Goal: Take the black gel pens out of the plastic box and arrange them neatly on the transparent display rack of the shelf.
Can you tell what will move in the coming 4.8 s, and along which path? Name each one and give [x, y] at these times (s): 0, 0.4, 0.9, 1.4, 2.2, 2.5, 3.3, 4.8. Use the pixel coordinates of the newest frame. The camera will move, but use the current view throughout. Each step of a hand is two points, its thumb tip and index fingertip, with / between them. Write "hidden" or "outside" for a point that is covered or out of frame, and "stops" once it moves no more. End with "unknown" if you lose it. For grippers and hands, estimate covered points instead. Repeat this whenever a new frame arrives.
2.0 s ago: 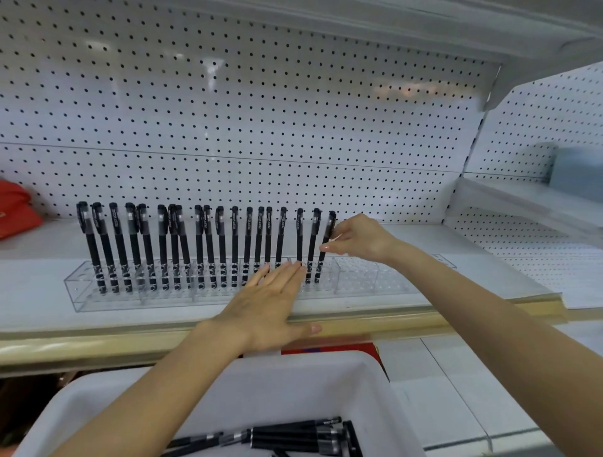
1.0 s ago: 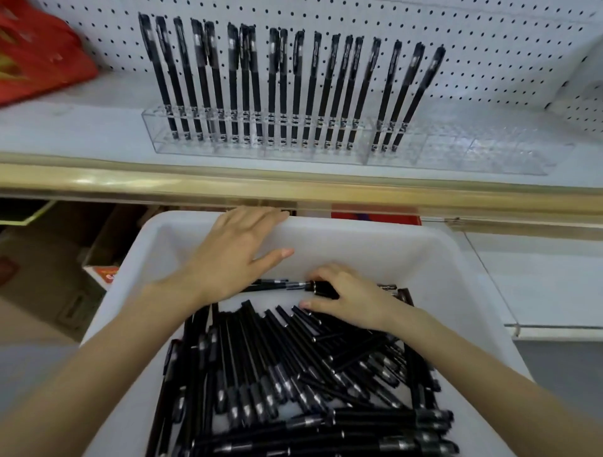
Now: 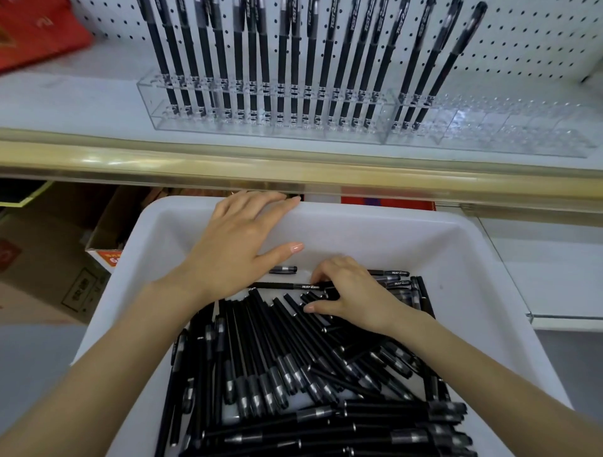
black gel pen: [292, 285] [292, 290] [295, 284] [397, 196] [511, 13] [495, 12] [460, 66] [456, 69]
left hand: [300, 240]/[296, 197] [301, 245]/[294, 197] [300, 242]/[295, 200] [359, 122]/[361, 92] [457, 143]/[444, 75] [456, 145]/[444, 76] [454, 141]/[442, 74] [303, 254]/[297, 194]
right hand: [301, 306]/[309, 278] [299, 295]/[310, 289] [305, 282]/[312, 283] [436, 163]/[430, 148] outside outside [471, 31]/[475, 14] [334, 310]/[330, 284]

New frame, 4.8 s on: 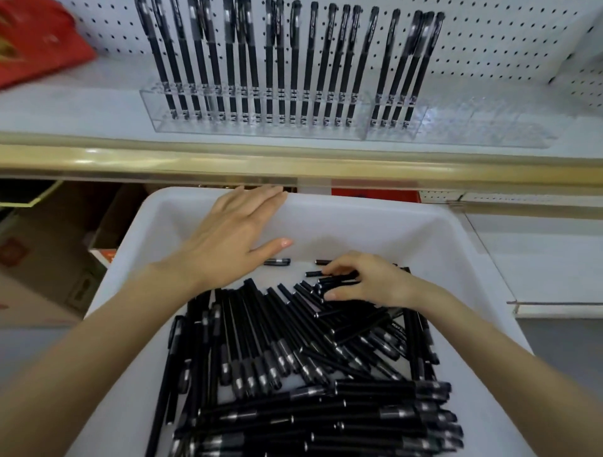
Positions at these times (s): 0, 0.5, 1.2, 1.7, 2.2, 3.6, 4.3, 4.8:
black gel pen: [351, 278] [355, 282] [350, 248] [400, 181] [454, 131] [447, 64] [441, 71] [435, 76]
left hand: [291, 238]/[286, 187] [295, 243]/[283, 193] [334, 214]/[330, 218] [358, 190]/[359, 187] [406, 154]/[416, 172] [427, 122]/[410, 77] [440, 115]/[408, 85] [426, 131]/[407, 81]
right hand: [323, 294]/[320, 272] [340, 291]/[349, 285] [337, 255]/[348, 246] [429, 182]/[423, 184] [499, 112]/[485, 92] [455, 39]/[460, 47] [444, 54]/[470, 49] [450, 73]/[452, 67]

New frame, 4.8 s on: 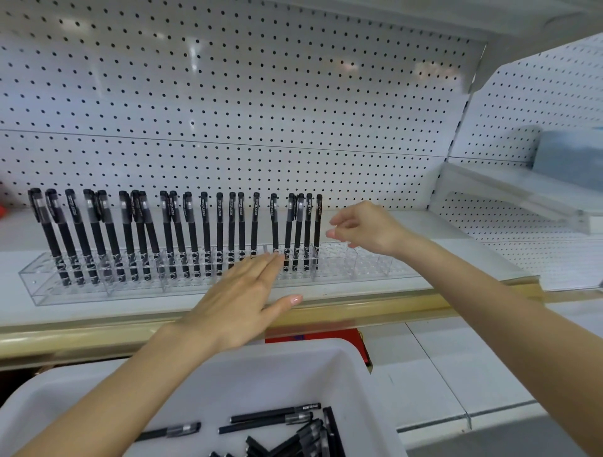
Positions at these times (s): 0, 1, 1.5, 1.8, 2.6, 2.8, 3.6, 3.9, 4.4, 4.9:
black gel pen: hidden outside outside outside [248, 418] [260, 384] [359, 206] [340, 216] [328, 231] [328, 232]
left hand: [300, 297]/[288, 245] [194, 429]/[201, 355] [195, 432]/[196, 362] [195, 435]/[195, 362] [203, 438]/[210, 436] [214, 421]/[218, 416] [305, 275]/[298, 237] [304, 277]/[293, 236] [302, 283]/[291, 239] [299, 289]/[292, 241]
right hand: [325, 234]/[330, 224] outside/[260, 456] outside outside [237, 432]/[249, 426] [273, 376]/[277, 372] [365, 187]/[366, 192] [338, 202]/[342, 204] [323, 220]/[338, 223] [326, 232]/[335, 229]

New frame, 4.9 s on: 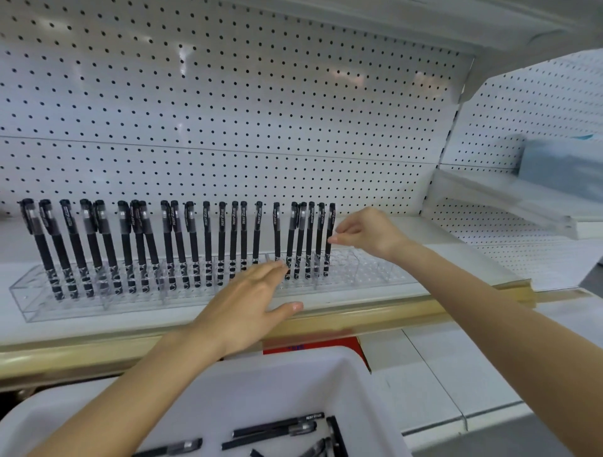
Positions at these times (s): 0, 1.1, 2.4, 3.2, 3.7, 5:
black gel pen: hidden outside [279, 378] [372, 264] [357, 217] [339, 239]
left hand: [306, 299]/[295, 250] [198, 453]/[191, 374] [232, 396]/[237, 415] [348, 307]/[349, 302] [327, 285]/[315, 248] [328, 289]/[319, 247]
right hand: [328, 240]/[336, 237] outside [294, 383]/[290, 370] [378, 241]/[373, 243] [356, 204]/[360, 207] [348, 225]/[357, 215]

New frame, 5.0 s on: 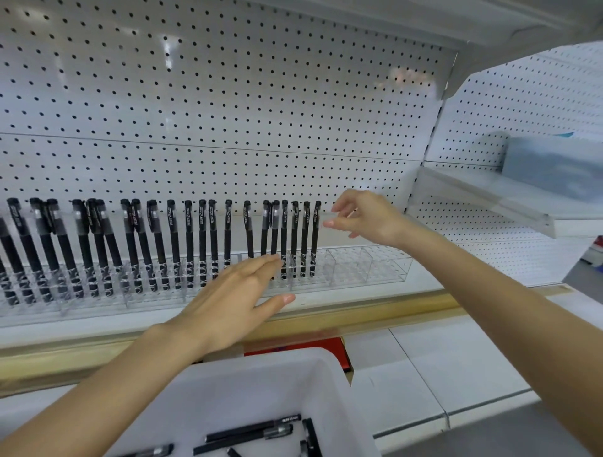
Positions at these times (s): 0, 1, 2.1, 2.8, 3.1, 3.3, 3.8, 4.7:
black gel pen: hidden outside outside [261, 357] [330, 304] [350, 284] [352, 274] [336, 226]
left hand: [297, 291]/[291, 246] [156, 433]/[162, 376] [161, 431]/[163, 378] [211, 350]/[207, 384] [283, 331]/[292, 354] [319, 328]/[323, 344] [332, 310]/[338, 320] [311, 291]/[295, 254]
right hand: [323, 223]/[333, 213] outside/[239, 447] outside [272, 369]/[273, 368] [348, 291]/[336, 288] [367, 257]/[350, 263] [366, 243]/[354, 248] [339, 210]/[345, 206]

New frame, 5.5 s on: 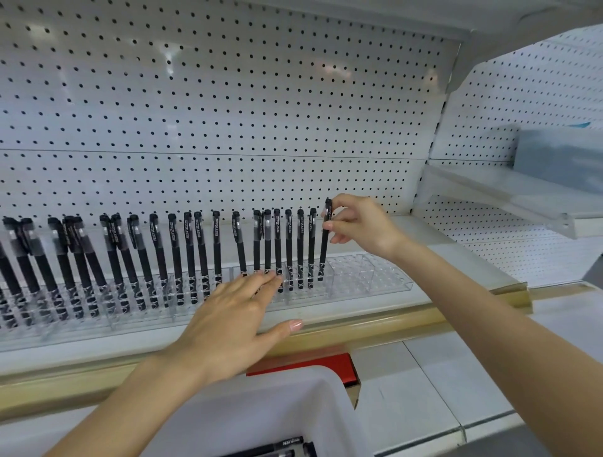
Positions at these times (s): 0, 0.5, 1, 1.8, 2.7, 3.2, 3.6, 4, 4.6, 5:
black gel pen: hidden hidden hidden outside outside [186, 430] [303, 357] [366, 293] [349, 222] [337, 244]
left hand: [301, 322]/[288, 258] [298, 316]/[287, 260] [186, 411]/[203, 374] outside/[152, 411] outside/[158, 412] [163, 420]/[166, 411] [239, 401]/[243, 392] [351, 342]/[341, 343] [310, 323]/[303, 261] [310, 322]/[303, 261]
right hand: [325, 225]/[326, 218] [329, 241]/[333, 226] [241, 385]/[238, 371] outside outside [179, 441]/[186, 443] [321, 350]/[317, 353] [382, 256]/[362, 265] [353, 201]/[351, 200] [336, 227]/[337, 230]

